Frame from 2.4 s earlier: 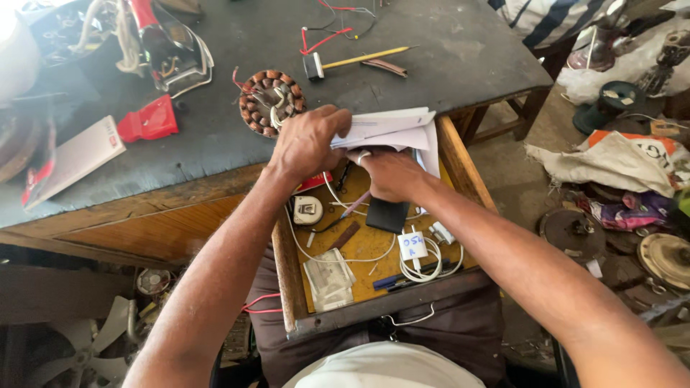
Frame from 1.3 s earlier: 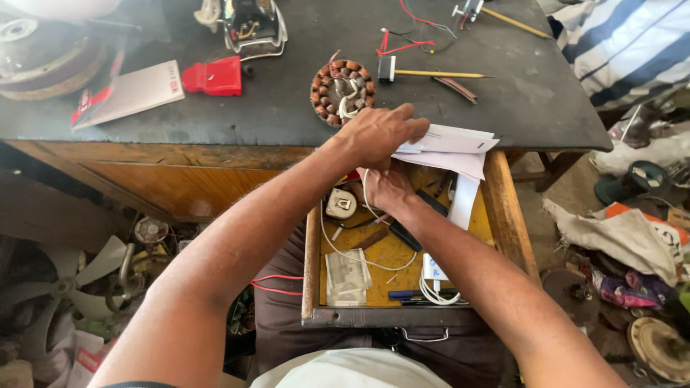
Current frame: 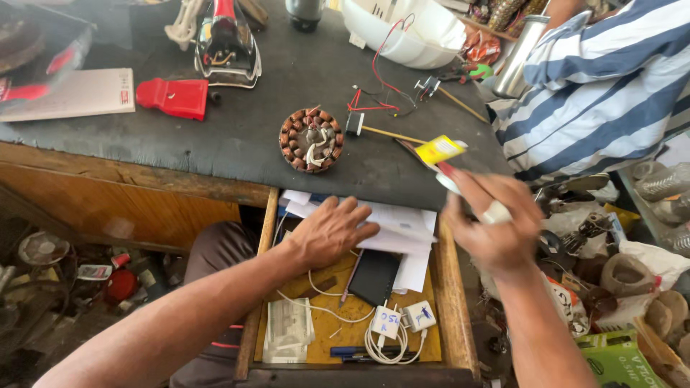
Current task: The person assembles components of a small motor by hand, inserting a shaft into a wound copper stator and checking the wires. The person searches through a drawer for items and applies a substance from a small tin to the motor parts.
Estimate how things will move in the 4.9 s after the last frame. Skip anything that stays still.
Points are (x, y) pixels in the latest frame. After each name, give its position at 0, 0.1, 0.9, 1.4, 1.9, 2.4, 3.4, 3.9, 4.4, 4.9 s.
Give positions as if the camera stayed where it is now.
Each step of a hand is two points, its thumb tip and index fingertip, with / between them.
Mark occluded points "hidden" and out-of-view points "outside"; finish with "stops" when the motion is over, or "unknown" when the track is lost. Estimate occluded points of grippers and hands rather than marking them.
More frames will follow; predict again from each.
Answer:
wooden drawer: (356, 289) (356, 289) (356, 289) (364, 259) (365, 199) (365, 199) (365, 199) (365, 199) (365, 199) hidden
stack of white papers: (383, 224) (379, 224) (383, 195) (383, 195) hidden hidden hidden hidden hidden hidden
red and yellow packet: (440, 152) (402, 140) (392, 144) (392, 144) (392, 144) (392, 144) (396, 149) (402, 134) (407, 126) (417, 121)
small white tin of orange paste: (448, 183) (412, 160) (403, 159) (403, 159) (403, 159) (403, 159) (403, 159) (403, 159) (403, 159) (401, 152)
black switch with brass rod and red wires: (356, 124) (356, 124) (356, 124) (356, 124) (356, 124) (366, 116) (382, 76) stops
short brown stick: (408, 148) (408, 148) (408, 148) (408, 148) (408, 148) (430, 142) (429, 103) stops
left hand: (352, 231)/(373, 224) (350, 240)/(367, 235) (295, 343)/(297, 260) (303, 319)/(295, 238) (295, 226)/(270, 175) (260, 226)/(225, 179) (243, 232)/(212, 189) (246, 240)/(208, 198) (230, 241)/(189, 199) (270, 247)/(257, 218)
right hand: (453, 192)/(455, 177) (421, 170)/(415, 154) (485, 350)/(484, 270) (445, 325)/(480, 248) (419, 208)/(462, 172) (433, 148)/(424, 129) (408, 160)/(408, 143) (415, 151)/(407, 130) (417, 146)/(409, 125) (395, 165)/(397, 132)

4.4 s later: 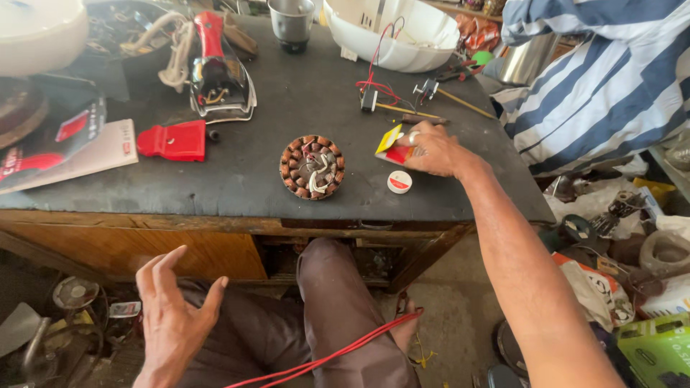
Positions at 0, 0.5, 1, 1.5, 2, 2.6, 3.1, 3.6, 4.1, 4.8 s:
small white tin of orange paste: (399, 183) (388, 177) (397, 159) (393, 160) (393, 163) (389, 152) (400, 176) (392, 158) stops
round white tin lid: (400, 181) (387, 175) (401, 157) (397, 157) (397, 160) (416, 163) (408, 179) (399, 178) stops
copper-wound stator with shaft and wires: (312, 167) (312, 167) (312, 167) (312, 167) (312, 167) (312, 167) (312, 167) (312, 167) (311, 169) (339, 168)
left hand: (224, 283)/(179, 247) (263, 287)/(247, 259) (392, 147)/(390, 149) (389, 149)/(389, 158) (386, 146)/(386, 156) (399, 151)/(376, 144) (404, 173)/(395, 157) (264, 131)/(250, 118) (324, 181)/(335, 159) (339, 173)/(346, 157)
right hand: (409, 165)/(399, 145) (385, 190)/(384, 157) (398, 176)/(401, 153) (393, 171)/(397, 149) (392, 173)/(398, 149) (411, 169)/(428, 158) (401, 183)/(413, 169) (399, 187)/(423, 165) (400, 190)/(413, 175) (393, 195)/(410, 170)

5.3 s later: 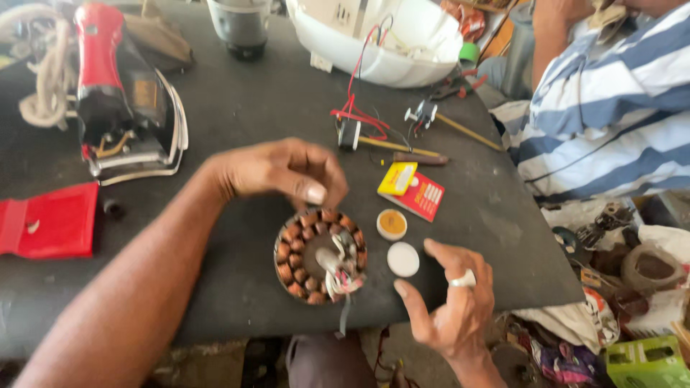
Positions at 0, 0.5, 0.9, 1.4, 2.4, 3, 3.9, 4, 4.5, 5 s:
copper-wound stator with shaft and wires: (321, 257) (329, 250) (342, 248) (337, 245) (355, 242) stops
left hand: (325, 205)/(344, 197) (342, 198)/(359, 216) (349, 189)/(365, 194) (348, 184)/(363, 195) (362, 181)/(359, 207) (363, 178)/(361, 193) (354, 162)/(356, 187) (355, 157)/(356, 182) (349, 135)/(344, 142) (324, 129)/(310, 132)
right hand: (401, 281)/(431, 243) (408, 269)/(434, 236) (447, 246)/(458, 238) (465, 235)/(466, 227) (438, 142)/(438, 139) (434, 140)/(440, 128) (448, 130)/(450, 133) (450, 131)/(452, 132) (444, 130)/(446, 131) (434, 124)/(438, 120)

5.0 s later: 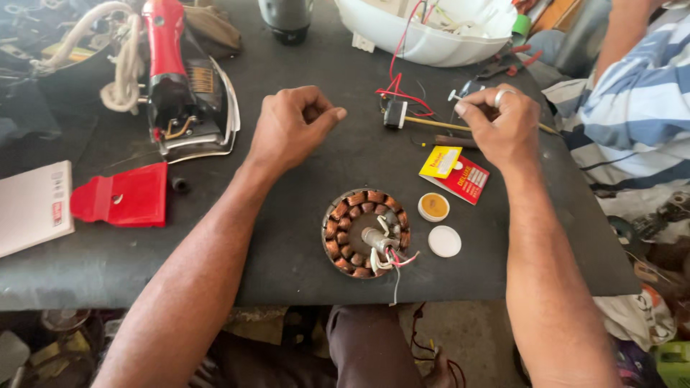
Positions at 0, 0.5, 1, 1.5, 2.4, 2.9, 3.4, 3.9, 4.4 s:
small metal ring: hidden hidden hidden hidden hidden (372, 52) (415, 116) (482, 163) (461, 194)
left hand: (342, 114)/(328, 117) (342, 113)/(327, 111) (182, 0)/(179, 13) (75, 4)/(71, 3) unknown
right hand: (460, 107)/(465, 102) (457, 108)/(462, 104) (465, 108)/(466, 110) (454, 100)/(458, 99) (457, 96)/(462, 94) (429, 106)/(437, 80) (425, 123)/(419, 107) (492, 158)/(487, 145) (485, 184)/(469, 185)

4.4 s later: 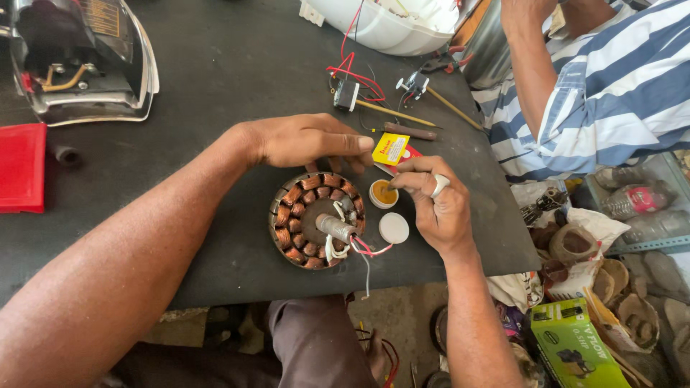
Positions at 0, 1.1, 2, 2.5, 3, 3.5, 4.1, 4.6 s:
copper-wound stator with shaft and wires: (317, 220) (317, 220) (317, 220) (317, 220) (317, 220) (317, 220) (296, 215) (302, 215)
small metal ring: (389, 188) (381, 185) (381, 184) (380, 184) (400, 210) (367, 224) (359, 231) (360, 230)
left hand: (367, 143)/(364, 165) (377, 154)/(375, 175) (374, 154)/(374, 172) (373, 154)/(373, 173) (362, 114)/(363, 125) (245, 183)/(237, 158) (324, 239)/(296, 190) (323, 251)/(317, 195)
right hand: (411, 179)/(397, 179) (401, 178)/(388, 177) (395, 181)/(387, 171) (392, 179)/(387, 170) (419, 201)/(418, 192) (373, 232)/(379, 228) (368, 246)/(376, 221) (368, 223)/(370, 209)

